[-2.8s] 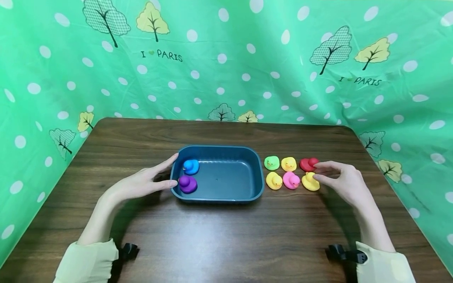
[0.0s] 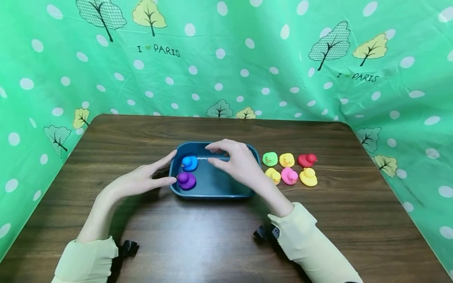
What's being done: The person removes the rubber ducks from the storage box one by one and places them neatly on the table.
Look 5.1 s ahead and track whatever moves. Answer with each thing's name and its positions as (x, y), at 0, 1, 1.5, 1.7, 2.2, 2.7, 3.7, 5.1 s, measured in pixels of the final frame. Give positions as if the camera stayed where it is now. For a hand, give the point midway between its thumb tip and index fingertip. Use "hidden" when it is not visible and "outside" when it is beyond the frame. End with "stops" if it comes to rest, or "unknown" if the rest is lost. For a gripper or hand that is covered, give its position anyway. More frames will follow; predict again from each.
purple rubber duck: (186, 181) (186, 181) (186, 180) (185, 180) (186, 180) (196, 175) (245, 162) (284, 171)
right hand: (213, 155) (187, 172) (185, 175) (184, 177) (185, 178) (196, 171) (250, 158) (293, 167)

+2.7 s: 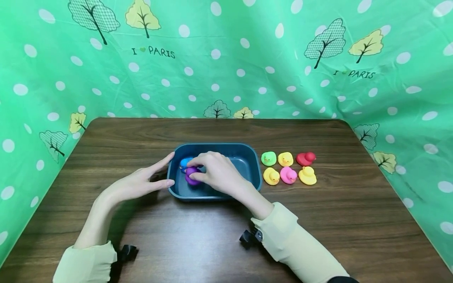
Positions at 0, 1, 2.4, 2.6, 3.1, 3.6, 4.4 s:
purple rubber duck: (193, 176) (242, 163) (282, 170) (283, 172) (284, 175) (281, 183) (274, 193)
right hand: (194, 172) (248, 158) (291, 166) (292, 168) (292, 173) (288, 180) (280, 192)

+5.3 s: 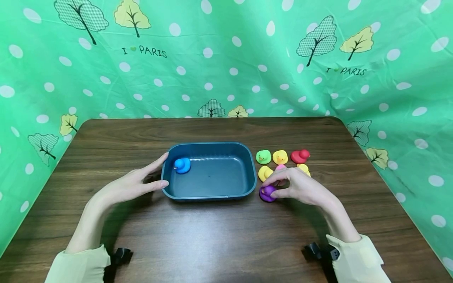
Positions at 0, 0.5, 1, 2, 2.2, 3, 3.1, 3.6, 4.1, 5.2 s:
right hand: (274, 193) (274, 193) (280, 183) (267, 156) (259, 153) (229, 151) (225, 151) (210, 152) (196, 152) (182, 160)

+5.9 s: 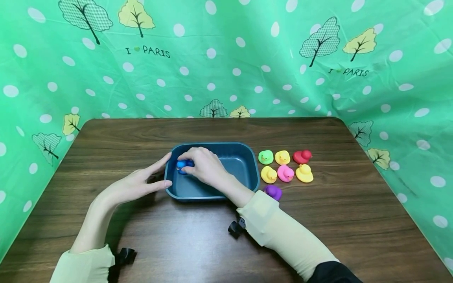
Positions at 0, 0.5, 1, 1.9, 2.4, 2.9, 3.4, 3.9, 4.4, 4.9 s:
blue rubber duck: (185, 166) (185, 167) (188, 167) (202, 162) (215, 158) (229, 154) (249, 153) (268, 157) (286, 166) (294, 182)
right hand: (184, 165) (185, 167) (188, 164) (204, 159) (217, 156) (234, 151) (255, 151) (275, 155) (295, 164) (301, 181)

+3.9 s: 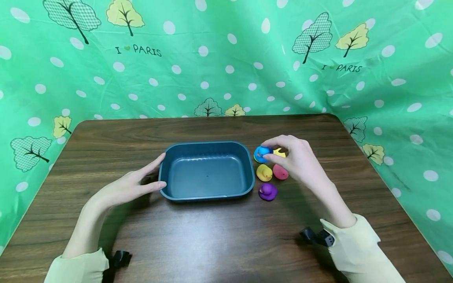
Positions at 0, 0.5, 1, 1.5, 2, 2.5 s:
blue rubber duck: (263, 155) (281, 164) (290, 179) (290, 187) (289, 191) hidden
right hand: (270, 153) (290, 162) (297, 179) (297, 186) (295, 190) unknown

